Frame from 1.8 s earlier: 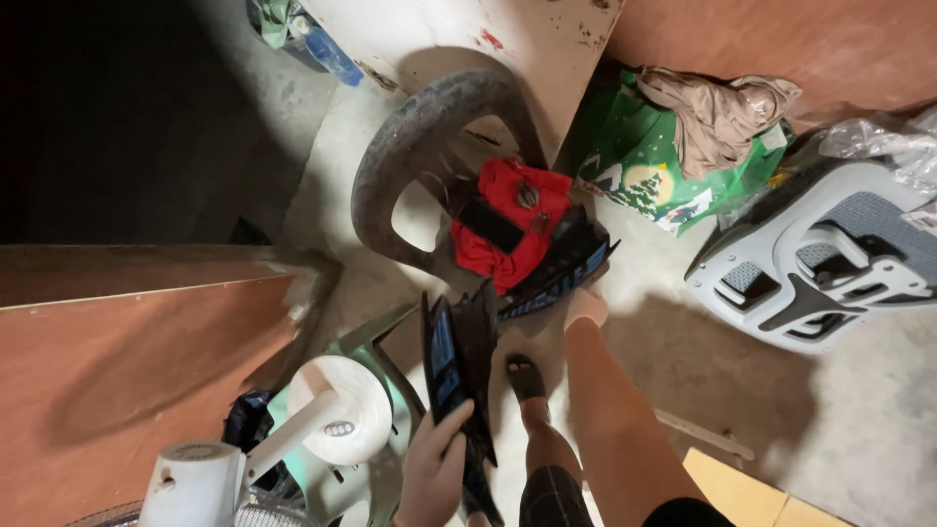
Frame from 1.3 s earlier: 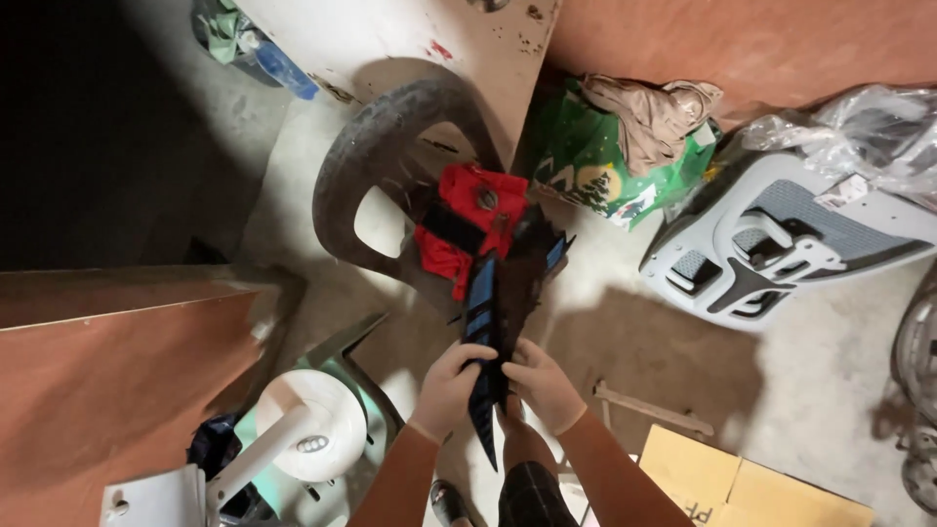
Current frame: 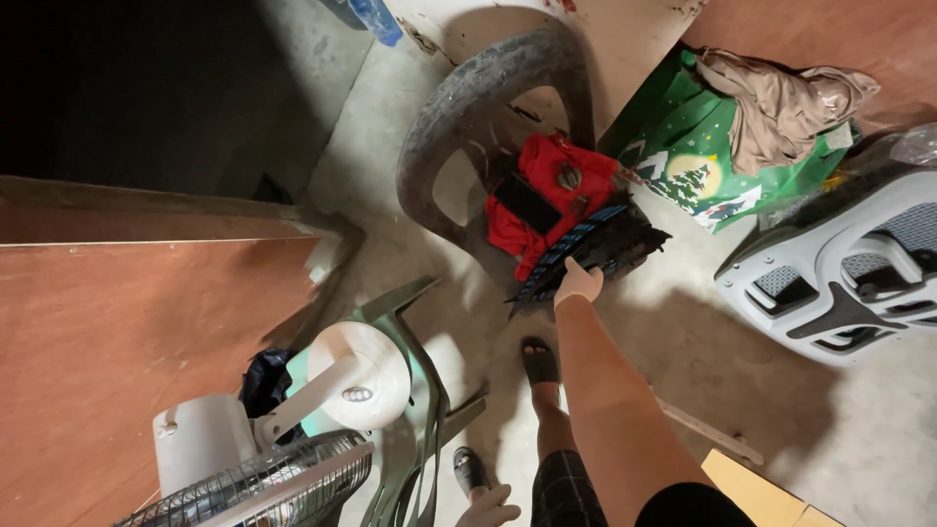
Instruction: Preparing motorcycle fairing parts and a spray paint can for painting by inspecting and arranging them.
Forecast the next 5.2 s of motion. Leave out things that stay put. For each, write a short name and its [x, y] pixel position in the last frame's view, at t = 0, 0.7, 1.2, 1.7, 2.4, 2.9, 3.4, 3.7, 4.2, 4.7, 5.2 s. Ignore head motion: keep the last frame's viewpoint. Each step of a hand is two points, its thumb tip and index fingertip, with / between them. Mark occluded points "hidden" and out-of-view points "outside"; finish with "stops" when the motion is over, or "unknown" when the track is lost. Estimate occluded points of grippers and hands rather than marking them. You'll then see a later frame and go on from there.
black side fairing with blue stripes: [574, 252] [575, 251] [559, 271] stops
left hand: [514, 517]/[499, 523] outside outside outside outside outside outside outside outside outside outside
right hand: [571, 260]/[597, 269] [576, 273]/[588, 278] [591, 471]/[597, 455] outside outside outside outside outside outside outside outside

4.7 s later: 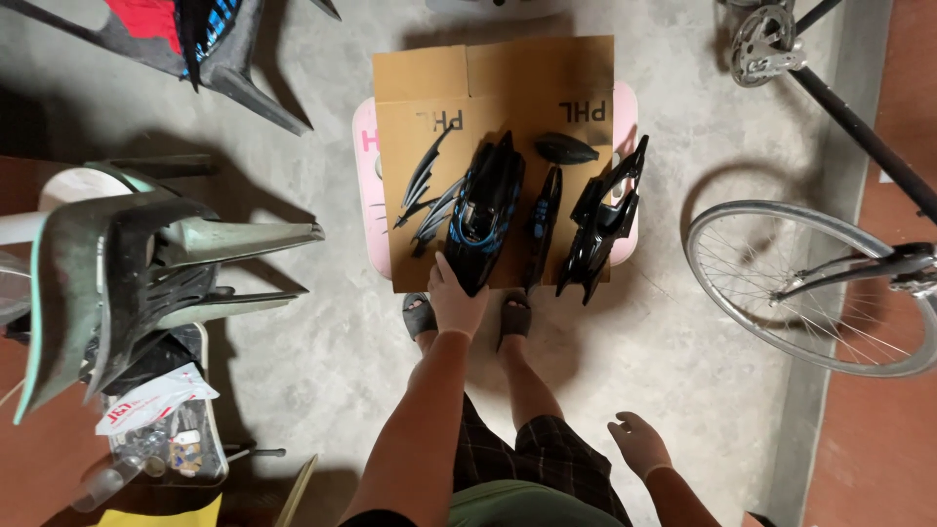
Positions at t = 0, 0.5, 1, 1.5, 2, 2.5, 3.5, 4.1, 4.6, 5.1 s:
large pointed black and blue body shell: [482, 212] [375, 192] [366, 125] [449, 119] [468, 122] [467, 117] [455, 117] stops
dark oval canopy piece: [565, 149] [565, 149] [565, 149] [565, 149] [556, 140] [553, 136] [375, 240] [141, 98] [135, 27] [123, 1]
thin black spiked fin: [422, 176] [422, 176] [410, 207] [430, 234] stops
thin black spiked fin: [436, 218] [436, 218] [416, 232] [438, 240] stops
left hand: [485, 284]/[436, 253] [380, 269]/[312, 241] [326, 196]/[281, 132] [395, 161]/[387, 97] [417, 165]/[410, 100] [421, 166]/[405, 107] [378, 274]/[371, 243] [141, 119]/[132, 100] [134, 31]/[127, 34] [110, 13]/[118, 18]
right hand: [612, 425]/[616, 418] [457, 267]/[463, 234] [400, 205]/[405, 175] [469, 187]/[479, 174] [525, 157]/[562, 139] [531, 152]/[559, 145] [363, 309]/[349, 259] [355, 280]/[367, 258] unknown

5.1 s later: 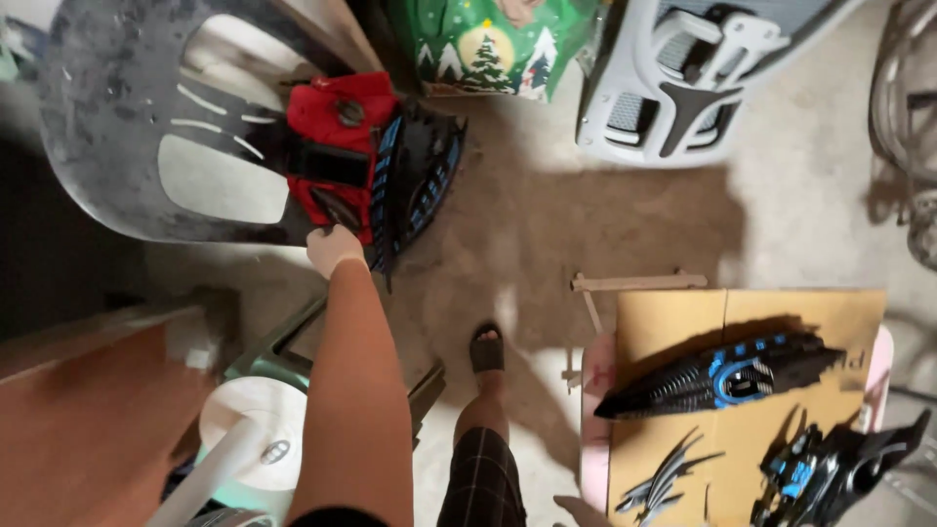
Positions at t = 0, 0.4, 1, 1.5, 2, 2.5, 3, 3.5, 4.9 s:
thin black spiked fin: [660, 471] [660, 471] [660, 471] [675, 445] [666, 439] [672, 432] [645, 452] [653, 434] [639, 443]
thin black spiked fin: [671, 486] [671, 486] [671, 486] [671, 486] [671, 486] [671, 486] [679, 469] [677, 467] [649, 474]
narrow forked black and blue fairing: [791, 474] [791, 474] [791, 474] [791, 474] [791, 474] [794, 474] [794, 472] [777, 475] [729, 473]
left hand: [330, 236]/[327, 228] [481, 366]/[462, 344] outside [695, 496]/[673, 485] [688, 480]/[668, 459] [689, 488]/[690, 472] [661, 513]/[678, 484] [665, 504]/[676, 475] outside
right hand: [562, 524]/[556, 495] outside outside outside outside outside/[824, 517] [805, 526]/[824, 496] [768, 515]/[798, 489] [820, 504]/[882, 492]

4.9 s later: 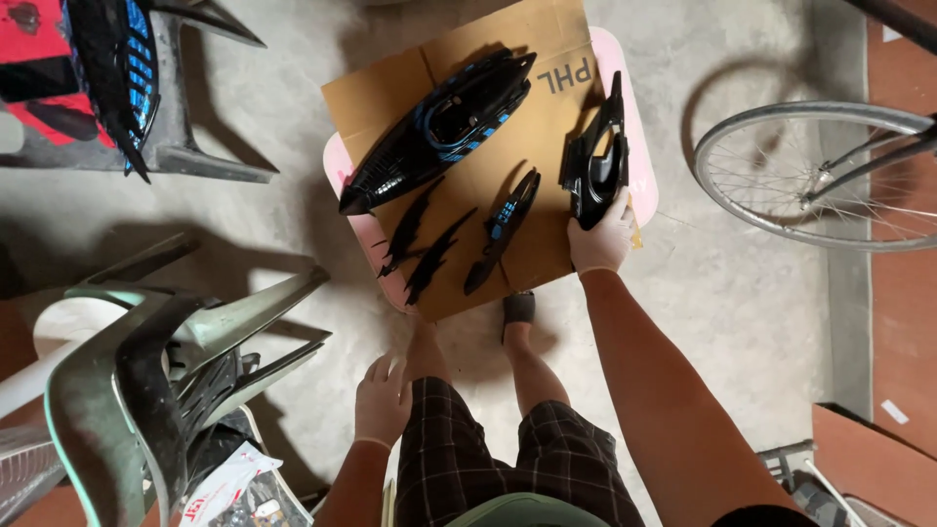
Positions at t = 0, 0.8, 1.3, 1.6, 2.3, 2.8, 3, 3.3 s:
glossy black open-frame fairing: [596, 157] [576, 193] stops
left hand: [406, 384]/[403, 359] [392, 443]/[381, 426] [364, 518]/[358, 500] [371, 523]/[365, 507] outside outside outside outside
right hand: [578, 222]/[626, 187] [628, 357]/[631, 331] [597, 293]/[581, 285] [554, 321]/[554, 294] [399, 393]/[411, 358] [392, 395]/[409, 353] [377, 386]/[382, 366] [359, 388]/[372, 350]

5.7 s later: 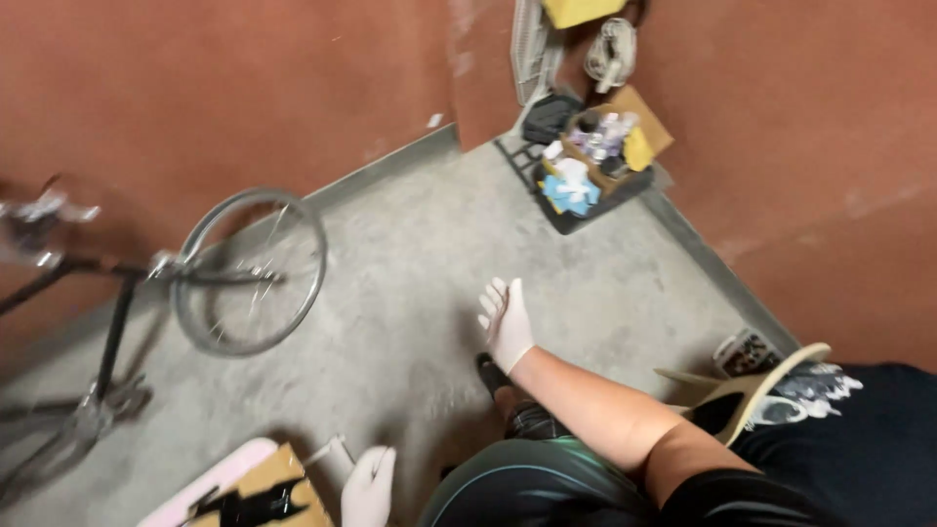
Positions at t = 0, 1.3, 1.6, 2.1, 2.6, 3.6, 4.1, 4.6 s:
spray paint can: hidden [615, 122] [615, 122] [615, 128] [628, 100] [508, 1] [373, 119] [304, 202]
left hand: [400, 454]/[400, 449] [612, 148]/[601, 152] [518, 184]/[513, 186] unknown
right hand: [520, 272]/[497, 275] [562, 124]/[567, 118] [598, 108]/[602, 115] [614, 130]/[621, 128] [634, 106]/[640, 96] outside [433, 116]/[406, 86] [353, 157]/[336, 156]

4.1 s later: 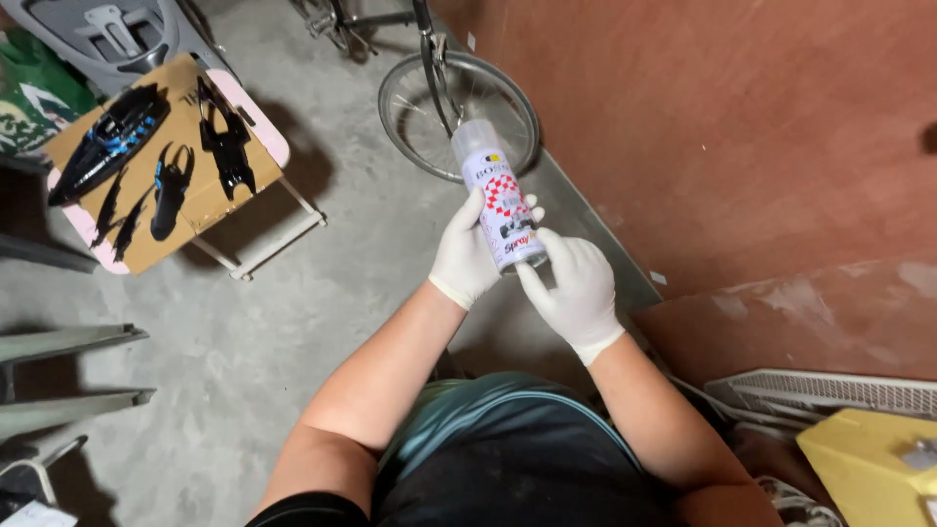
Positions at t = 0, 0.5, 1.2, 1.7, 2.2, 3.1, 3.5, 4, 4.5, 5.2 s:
spray paint can: [498, 198] [403, 142] [376, 119] [379, 123] [360, 126] [388, 146] [402, 161] [387, 154] [396, 179] [347, 101]
left hand: [481, 188]/[522, 195] [404, 137]/[415, 132] [361, 120]/[395, 120] [362, 116]/[394, 118] [345, 117]/[380, 125] [372, 129]/[393, 125] [389, 138]/[407, 128] [395, 164]/[394, 124] [397, 207]/[398, 147] [351, 156]/[319, 81]
right hand: [521, 268]/[541, 230] [462, 184]/[450, 164] [428, 180]/[426, 171] [444, 189]/[439, 185] [396, 186]/[402, 181] [445, 144]/[444, 149] [434, 120]/[434, 128] [424, 66]/[420, 77] outside [362, 52]/[359, 43]

